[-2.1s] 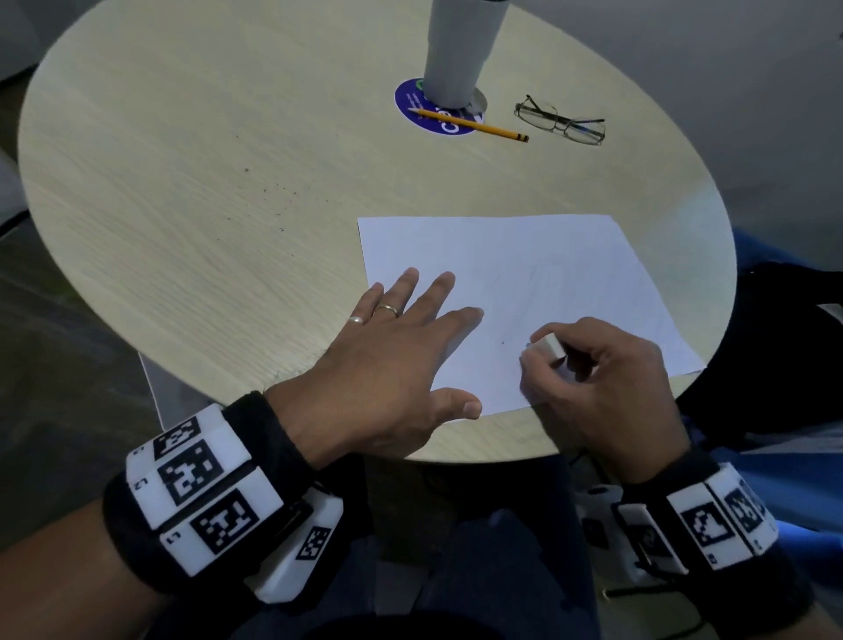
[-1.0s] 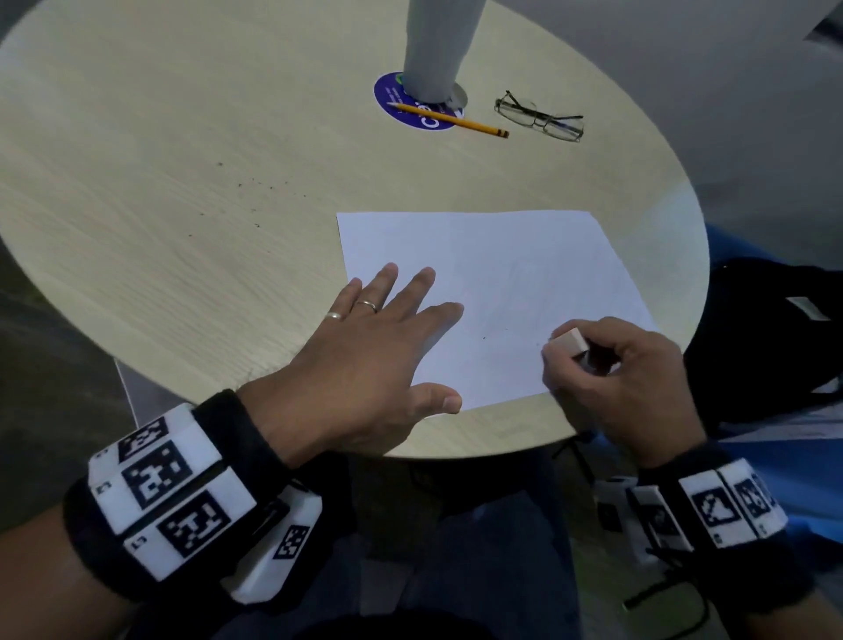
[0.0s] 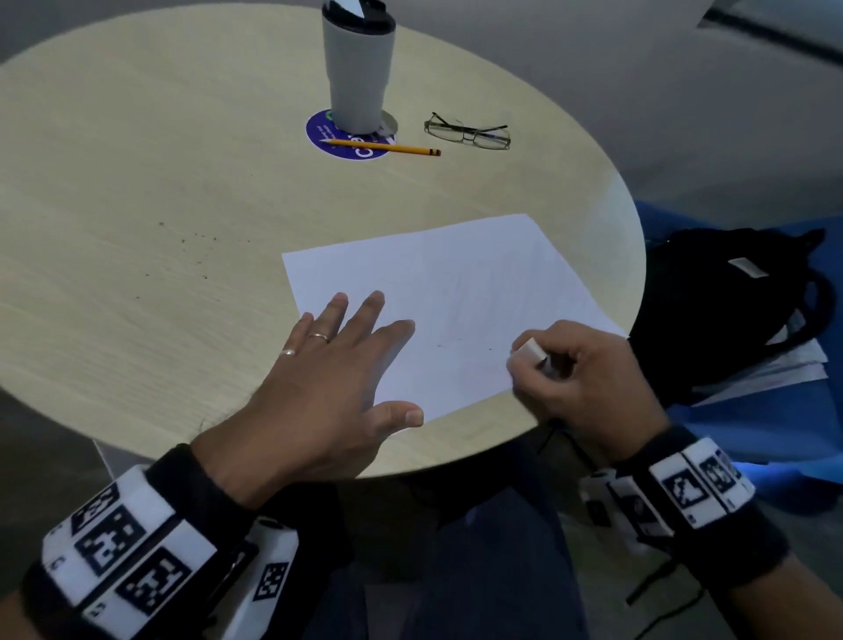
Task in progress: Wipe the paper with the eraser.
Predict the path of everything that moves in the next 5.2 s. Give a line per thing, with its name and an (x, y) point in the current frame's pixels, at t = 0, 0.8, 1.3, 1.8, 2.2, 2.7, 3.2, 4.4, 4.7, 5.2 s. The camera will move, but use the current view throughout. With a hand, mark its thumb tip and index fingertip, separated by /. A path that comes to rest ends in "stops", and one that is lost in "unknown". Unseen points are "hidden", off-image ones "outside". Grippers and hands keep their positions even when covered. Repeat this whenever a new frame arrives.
white eraser: (533, 354) (550, 347) (568, 300) stops
left hand: (426, 402)/(410, 309) (428, 402)/(410, 310) (476, 401)/(434, 315) (542, 415)/(522, 328) (540, 421)/(519, 326) (478, 391)/(459, 300) (378, 345)/(346, 257) (479, 366)/(478, 298) (372, 292)/(300, 219) (301, 305)/(235, 236)
right hand: (520, 365)/(523, 376) (535, 354)/(535, 356) (551, 294)/(550, 301) (550, 300)/(548, 310) (549, 301)/(548, 311) (549, 302)/(549, 313) stops

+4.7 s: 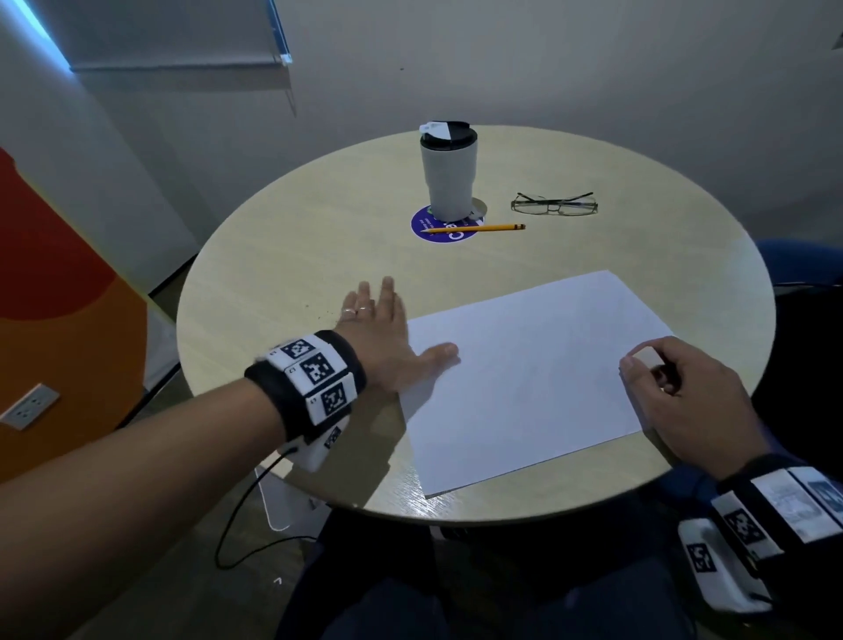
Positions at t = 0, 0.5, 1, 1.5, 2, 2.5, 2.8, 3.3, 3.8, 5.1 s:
white eraser: (649, 359) (648, 360) (648, 358) (638, 403) (602, 415) (594, 424) (628, 411) (597, 431) (611, 433) (546, 435)
left hand: (453, 353)/(399, 295) (393, 364)/(352, 311) (537, 459)/(527, 380) (516, 446)/(501, 417) (524, 434)/(511, 369) (515, 419)/(509, 367) (516, 419)/(509, 363) (512, 418)/(509, 364) (498, 411)/(505, 364) (492, 410)/(500, 364)
right hand: (629, 360)/(629, 372) (627, 361)/(627, 376) (627, 359)/(627, 362) (619, 413)/(620, 402) (585, 420)/(592, 429) (578, 425)/(581, 435) (609, 417)/(616, 422) (577, 443)/(587, 450) (593, 438)/(604, 450) (532, 445)/(539, 454)

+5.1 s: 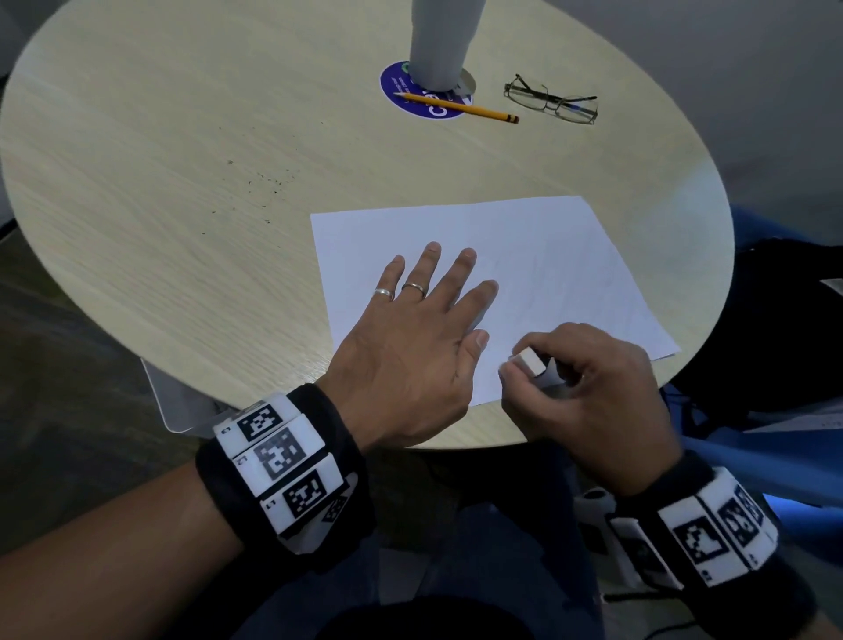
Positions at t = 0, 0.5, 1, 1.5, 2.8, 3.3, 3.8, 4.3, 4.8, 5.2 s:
white eraser: (531, 363) (581, 339) (566, 334) (550, 333) (551, 337) (587, 326) (581, 333) (626, 298) (633, 298) (634, 300)
left hand: (477, 330)/(487, 279) (477, 329)/(486, 279) (481, 328)/(491, 276) (479, 328)/(491, 277) (479, 330)/(490, 278) (476, 330)/(489, 279) (478, 329)/(489, 277) (479, 328)/(490, 281) (620, 444)/(617, 338) (528, 388)/(492, 279)
right hand: (513, 371)/(521, 381) (561, 347)/(572, 362) (546, 336)/(552, 354) (530, 337)/(541, 358) (535, 341)/(542, 361) (565, 330)/(576, 350) (563, 337)/(570, 354) (606, 292)/(604, 302) (611, 294)/(608, 304) (613, 295)/(611, 310)

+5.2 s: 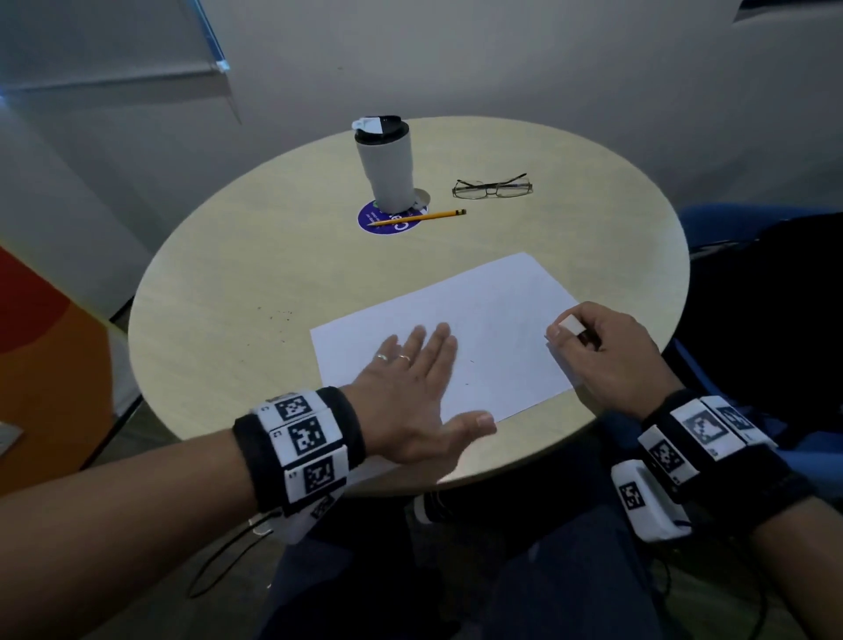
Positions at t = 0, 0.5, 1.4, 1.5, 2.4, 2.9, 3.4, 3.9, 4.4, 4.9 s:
white eraser: (573, 326) (570, 327) (571, 329) (570, 328) (565, 327) (565, 328) (567, 326) (552, 334) (532, 361) (531, 377)
white sheet of paper: (457, 354) (457, 354) (457, 354) (457, 354) (457, 354) (457, 354) (457, 354) (434, 361) (412, 363) (407, 357)
left hand: (487, 422)/(450, 340) (448, 397)/(426, 324) (505, 417)/(535, 371) (468, 387)/(489, 338) (384, 391)/(399, 327) (442, 389)/(461, 333) (464, 367)/(437, 308) (454, 420)/(451, 363) (441, 410)/(427, 370) (424, 392)/(431, 347)
right hand: (553, 327)/(557, 340) (550, 330)/(554, 342) (551, 333)/(553, 345) (549, 333)/(553, 346) (547, 333)/(546, 341) (547, 335)/(547, 345) (549, 333)/(552, 344) (535, 337)/(538, 338) (516, 374)/(518, 361) (516, 385)/(524, 390)

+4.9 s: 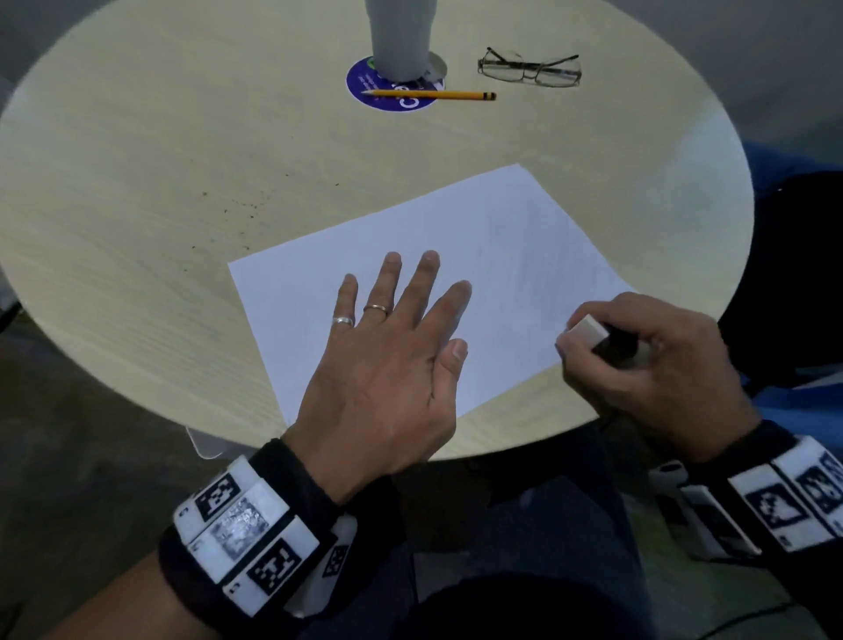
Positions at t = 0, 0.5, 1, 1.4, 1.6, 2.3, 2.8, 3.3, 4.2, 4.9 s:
white eraser: (590, 333) (560, 348) (601, 330) (604, 323) (567, 349) (564, 336) (577, 310) (568, 304) (553, 309) (577, 290)
right hand: (566, 340)/(577, 347) (542, 354)/(548, 361) (579, 341)/(588, 349) (586, 327)/(595, 339) (545, 360)/(555, 367) (543, 347)/(554, 356) (557, 318)/(565, 332) (551, 317)/(563, 335) (536, 319)/(545, 335) (558, 299)/(567, 317)

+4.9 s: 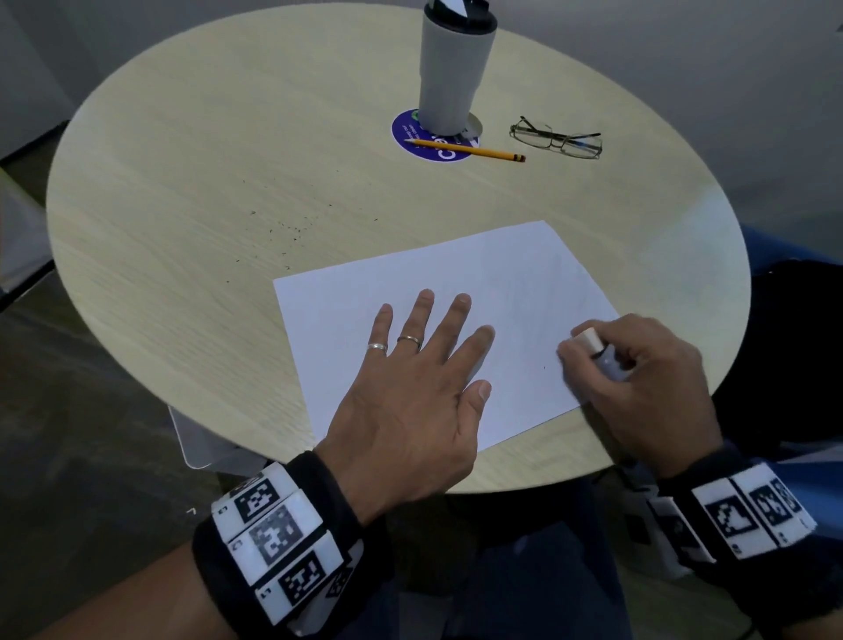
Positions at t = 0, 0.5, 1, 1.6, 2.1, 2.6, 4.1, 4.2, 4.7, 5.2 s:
white eraser: (591, 343) (587, 358) (619, 372) (539, 425) (614, 374) (649, 360) (668, 343) stops
left hand: (479, 383)/(483, 326) (478, 381)/(484, 326) (478, 383)/(482, 326) (477, 383)/(483, 327) (478, 384)/(482, 327) (480, 383)/(487, 326) (531, 438)/(523, 337) (497, 383)/(455, 280) (481, 345)/(439, 257) (475, 329)/(466, 261)
right hand: (573, 350)/(580, 367) (569, 368)/(578, 384) (600, 381)/(607, 395) (517, 431)/(523, 436) (596, 377)/(604, 396) (625, 360)/(627, 359) (644, 344)/(647, 356) (642, 343)/(647, 353) (643, 345)/(647, 354) (640, 349)/(650, 350)

